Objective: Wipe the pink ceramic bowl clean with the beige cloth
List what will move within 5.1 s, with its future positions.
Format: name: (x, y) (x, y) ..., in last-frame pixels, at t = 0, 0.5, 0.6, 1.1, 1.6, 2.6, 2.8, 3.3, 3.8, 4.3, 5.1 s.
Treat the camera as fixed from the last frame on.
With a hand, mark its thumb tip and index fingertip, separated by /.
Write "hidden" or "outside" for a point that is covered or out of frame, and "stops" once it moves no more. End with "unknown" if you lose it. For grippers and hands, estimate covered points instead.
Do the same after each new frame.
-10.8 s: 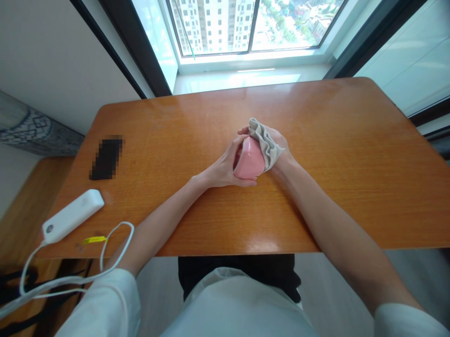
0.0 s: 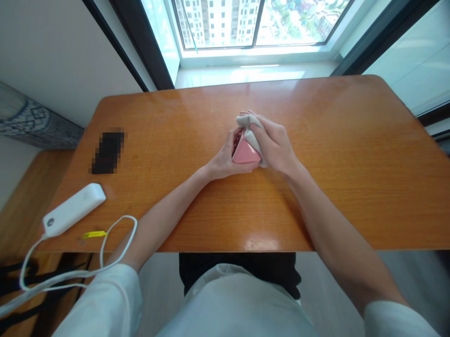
pink ceramic bowl: (245, 152) (238, 153) (244, 152) (250, 149) (256, 151) (242, 142) (245, 141) (246, 141) (247, 141) (246, 141) hidden
beige cloth: (252, 135) (243, 131) (245, 127) (263, 137) (269, 130) (259, 138) (265, 140) (237, 145) (266, 141) (267, 137) (242, 134)
left hand: (256, 170)/(248, 126) (256, 166)/(248, 128) (257, 167)/(249, 128) (258, 173)/(253, 130) (257, 173)/(259, 129) (241, 152)/(238, 134) (242, 150)/(238, 134) (243, 149)/(237, 140) (238, 153)/(238, 135) (237, 152)/(237, 135) (246, 150)/(240, 132)
right hand: (247, 124)/(234, 126) (235, 136)/(222, 133) (243, 125)/(230, 129) (256, 122)/(242, 123) (259, 125)/(250, 120) (263, 127)/(247, 125) (267, 122)/(250, 120) (232, 144)/(224, 137) (269, 119)/(254, 123) (259, 137)/(266, 132) (240, 161)/(231, 146)

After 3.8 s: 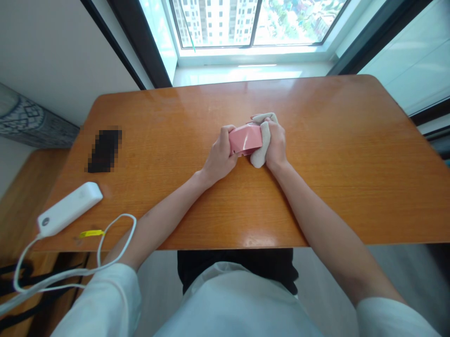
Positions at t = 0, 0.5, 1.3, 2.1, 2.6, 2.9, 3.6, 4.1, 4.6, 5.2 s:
pink ceramic bowl: (245, 139) (244, 139) hidden hidden (245, 137) (244, 137) (243, 136) (243, 136) (243, 136) (234, 137)
beige cloth: (264, 139) (266, 135) (241, 131) (237, 140) (261, 124) (238, 136) (261, 126) (248, 128) (260, 125) (245, 130)
left hand: (237, 151)/(236, 133) (236, 150)/(236, 133) (245, 148)/(238, 130) (241, 151)/(236, 130) (239, 148)/(235, 132) (241, 145)/(234, 133) (238, 145)/(232, 130) (243, 145)/(234, 128) (239, 145)/(233, 130) (243, 144)/(234, 129)
right hand: (267, 117)/(252, 121) (258, 135)/(265, 130) (239, 159)/(230, 143) (237, 148)/(224, 124) (249, 134)/(249, 112) (238, 153)/(228, 123) (249, 136)/(252, 109) (230, 155)/(218, 128) (248, 140)/(253, 108) (245, 142)/(240, 115)

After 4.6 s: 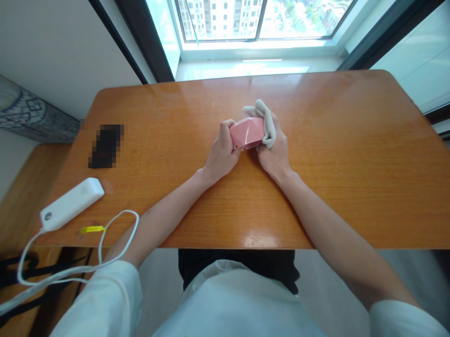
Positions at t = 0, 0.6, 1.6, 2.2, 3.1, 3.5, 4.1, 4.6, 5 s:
pink ceramic bowl: (247, 133) (238, 134) (240, 139) (244, 138) (240, 142) (238, 143) (249, 135) (246, 135) (245, 134)
beige cloth: (266, 122) (250, 126) (254, 128) (257, 129) (244, 133) (248, 133) (268, 123) (247, 129) (262, 124)
left hand: (243, 143)/(237, 127) (247, 141)/(238, 126) (253, 147)/(243, 129) (256, 145)/(245, 128) (250, 143)/(242, 130) stops
right hand: (252, 137)/(259, 104) (249, 139)/(245, 111) (248, 139)/(245, 116) (254, 135)/(249, 112) (242, 153)/(231, 124) (247, 142)/(240, 115) (254, 135)/(255, 105) (234, 151)/(227, 122) (254, 133)/(255, 106)

